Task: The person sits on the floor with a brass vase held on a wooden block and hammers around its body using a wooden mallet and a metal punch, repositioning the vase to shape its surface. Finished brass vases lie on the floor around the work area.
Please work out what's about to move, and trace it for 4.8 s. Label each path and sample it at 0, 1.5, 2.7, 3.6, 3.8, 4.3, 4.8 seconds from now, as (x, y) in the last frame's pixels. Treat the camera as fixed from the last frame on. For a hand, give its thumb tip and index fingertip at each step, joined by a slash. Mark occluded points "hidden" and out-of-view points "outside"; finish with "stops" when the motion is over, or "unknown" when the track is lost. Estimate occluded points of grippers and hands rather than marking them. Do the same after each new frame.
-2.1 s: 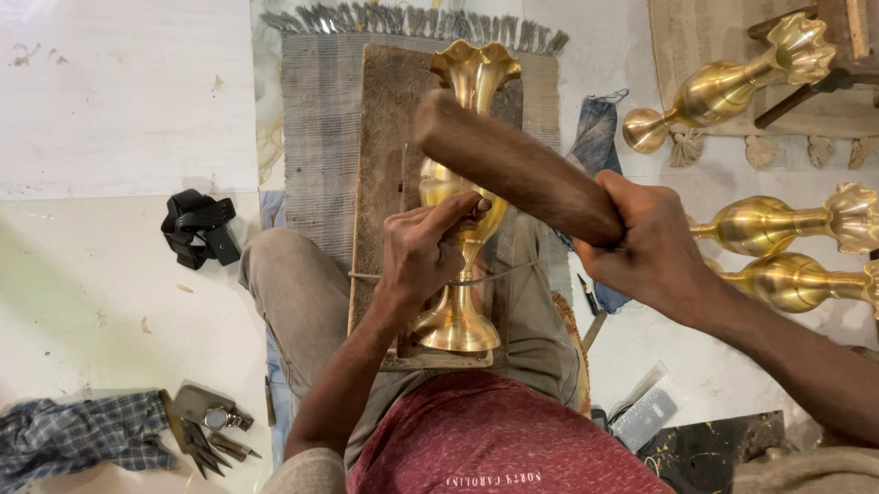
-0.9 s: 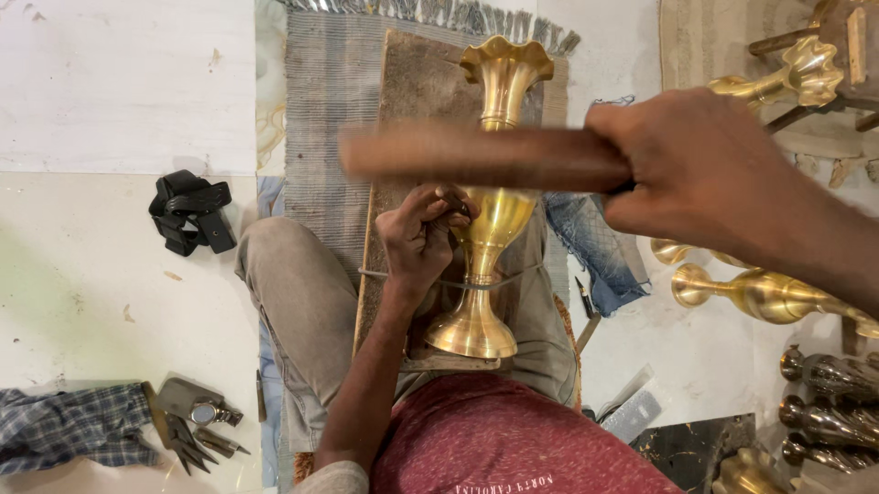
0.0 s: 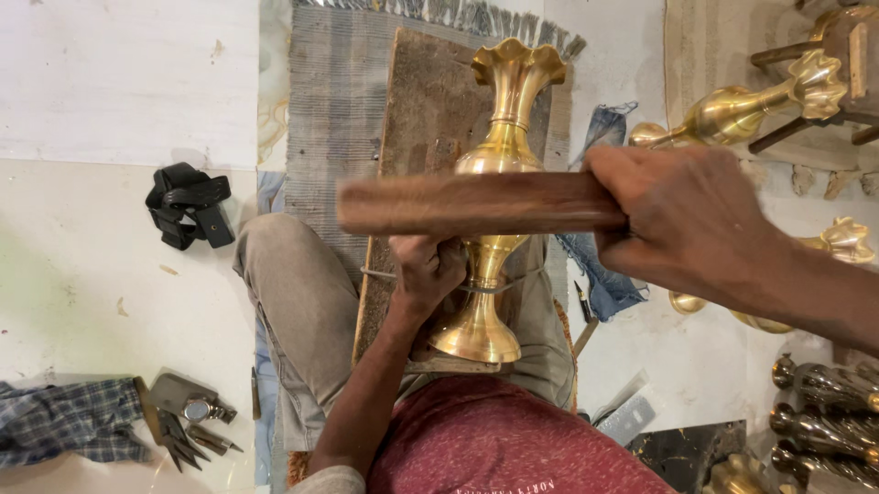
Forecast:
wooden mallet: (488, 203) (451, 173) (492, 220) (511, 191) (500, 195) (509, 187) (522, 208)
left hand: (446, 229)/(468, 223) (443, 231)/(456, 205) (459, 238)/(464, 236) (456, 217)/(471, 202) (458, 217)/(475, 212) (454, 231)/(470, 218) (460, 227)/(467, 224)
right hand: (596, 223)/(610, 203) (607, 209)/(619, 182) (621, 223)/(640, 206) (623, 214)/(635, 193) (611, 220)/(621, 197) (643, 220)/(655, 198) (650, 228)/(670, 207)

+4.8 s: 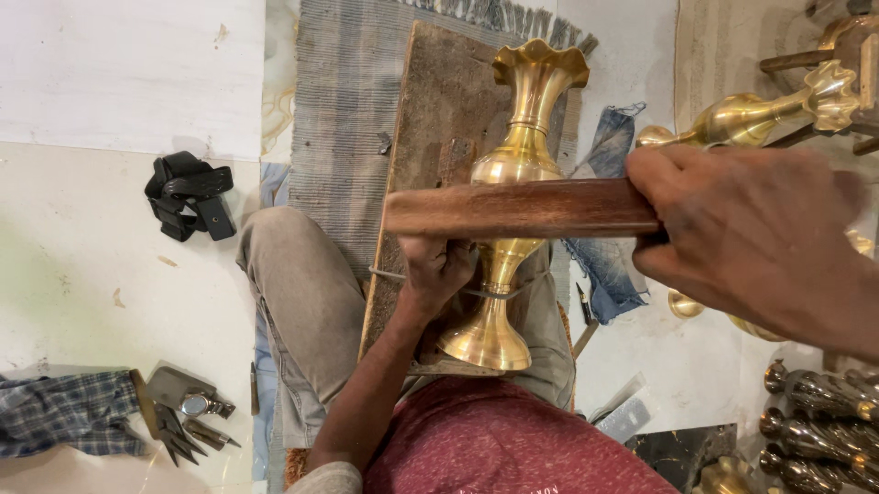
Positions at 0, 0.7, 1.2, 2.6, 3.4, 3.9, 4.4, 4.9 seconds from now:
wooden mallet: (529, 209) (434, 392) (441, 405) (537, 233) (499, 232) (550, 238) (510, 243) (538, 223)
metal punch: (445, 214) (406, 199) (364, 238) (479, 218) (483, 224) (485, 227) (462, 213) (438, 198)
left hand: (464, 225)/(472, 222) (425, 211)/(405, 192) (385, 253)/(365, 230) (436, 229)/(473, 207) (442, 220)/(477, 208) (456, 220)/(484, 216) (446, 241)/(470, 224) (435, 204)/(443, 189)
right hand: (657, 233)/(678, 214) (521, 376)/(505, 337) (473, 342)/(491, 330) (544, 297)/(561, 272) (542, 280)/(551, 264) (531, 289)/(541, 279) (540, 288)/(554, 273) (522, 287)/(534, 268)

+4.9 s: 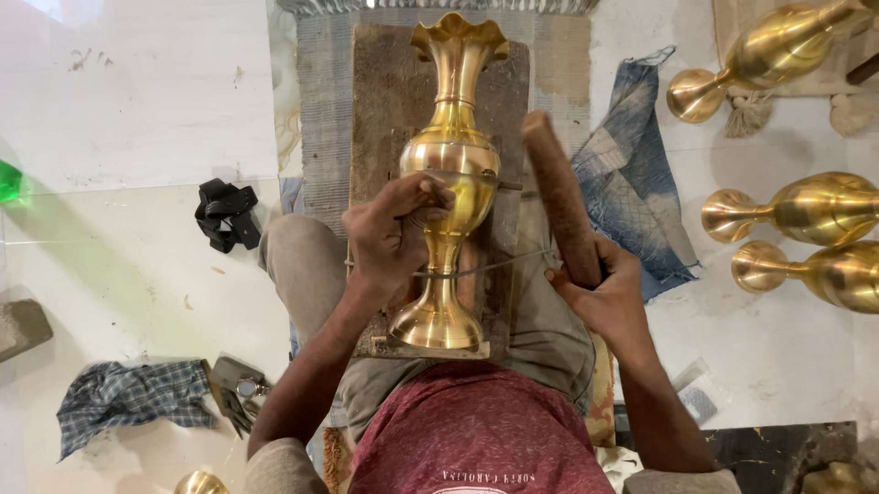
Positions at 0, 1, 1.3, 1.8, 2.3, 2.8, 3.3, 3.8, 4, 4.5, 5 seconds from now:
wooden mallet: (562, 200) (535, 182) (535, 184) (526, 192) (555, 155) (532, 166) (527, 186) (518, 203) (524, 200) (576, 171) (611, 171)
metal punch: (433, 188) hidden hidden hidden (488, 181) hidden hidden hidden hidden (501, 194) (516, 194)
left hand: (433, 195)/(435, 179) (457, 207)/(484, 192) (471, 206)/(488, 194) (471, 207)/(477, 210) (479, 191)/(486, 168) (476, 195)/(485, 184) (474, 198)/(487, 197) (484, 215)/(489, 209) (486, 213)/(488, 216) (480, 203)/(497, 187) (497, 219)/(511, 188)
right hand: (551, 270)/(563, 249) (617, 227)/(626, 193) (630, 234)/(636, 202) (621, 242)/(628, 208) (613, 222)/(619, 196) (639, 217)/(652, 188) (627, 226)/(639, 200) (622, 238)/(621, 202) (624, 237)/(626, 208) (622, 231)/(636, 210) (625, 233)/(634, 209)

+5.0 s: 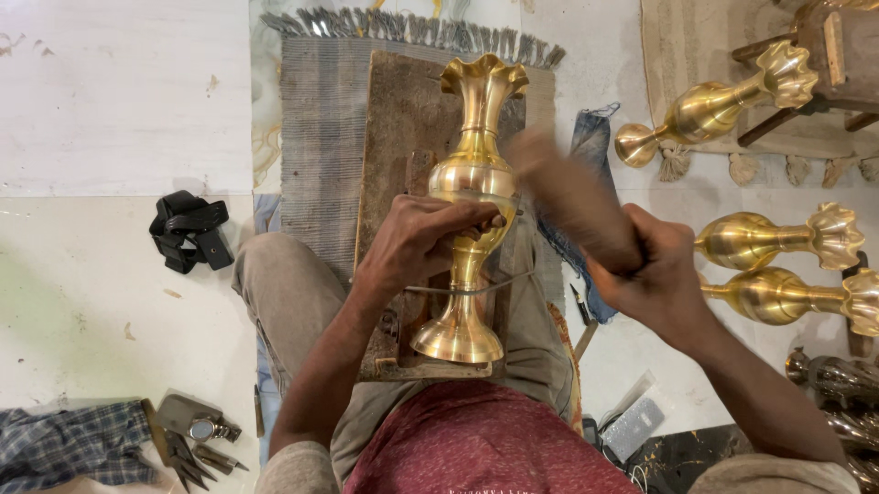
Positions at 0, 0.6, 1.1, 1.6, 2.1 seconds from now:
wooden mallet: (577, 203) (575, 203) (521, 215) (517, 235) (531, 177)
metal punch: (493, 221) (488, 225) (471, 219) (454, 212) (437, 206)
left hand: (473, 244)/(490, 214) (459, 227)/(479, 217) (453, 227)/(464, 231) (451, 225)/(454, 235) (449, 216)/(435, 187)
right hand: (590, 258)/(597, 237) (598, 265)/(609, 239) (607, 259)/(612, 226) (611, 270)/(621, 246) (591, 239)/(591, 218)

